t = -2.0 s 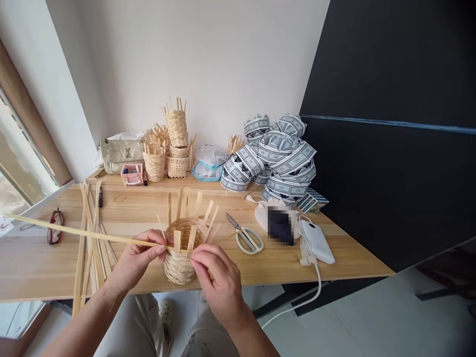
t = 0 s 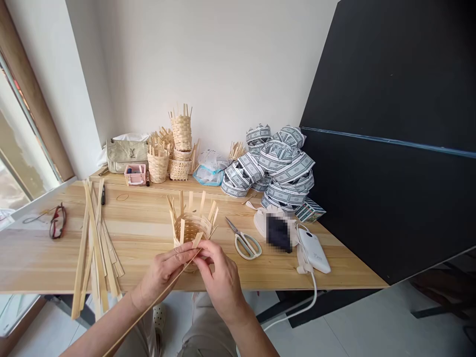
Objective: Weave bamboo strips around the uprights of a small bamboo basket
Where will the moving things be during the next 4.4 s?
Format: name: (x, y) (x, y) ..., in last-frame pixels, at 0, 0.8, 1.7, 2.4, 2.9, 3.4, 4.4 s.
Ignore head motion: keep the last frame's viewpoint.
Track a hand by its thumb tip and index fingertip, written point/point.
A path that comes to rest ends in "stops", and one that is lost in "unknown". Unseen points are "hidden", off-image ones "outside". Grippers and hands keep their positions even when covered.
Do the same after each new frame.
long thin bamboo weaving strip: (149, 308) (135, 301) (95, 297) (117, 219) (133, 214) (139, 221) (134, 217)
left hand: (188, 262)/(202, 251) (182, 241)/(183, 231) (175, 235)/(178, 236) (178, 241)/(178, 236) (172, 223)/(173, 229) (171, 221)/(170, 209) (178, 222)/(176, 223)
right hand: (199, 257)/(193, 243) (194, 250)/(193, 253) (193, 248)/(194, 256) (195, 241)/(193, 251) (194, 236)/(193, 241) (206, 239)/(203, 222) (197, 232)/(209, 210)

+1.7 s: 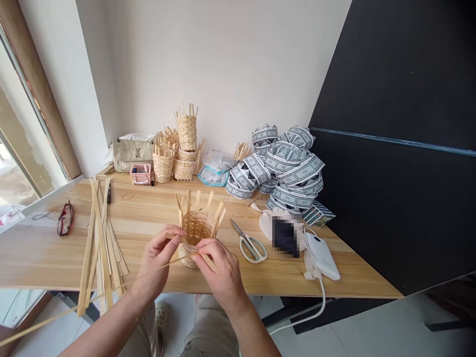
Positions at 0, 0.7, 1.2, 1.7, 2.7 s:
long thin bamboo weaving strip: (100, 297) (123, 218) (139, 214) (144, 221) (139, 217)
left hand: (180, 236)/(183, 237) (182, 243)/(183, 237) (177, 224)/(178, 230) (176, 222)/(175, 209) (183, 223)/(180, 224)
right hand: (198, 250)/(199, 258) (200, 243)/(198, 252) (199, 237)/(198, 242) (210, 241)/(208, 224) (202, 233)/(213, 211)

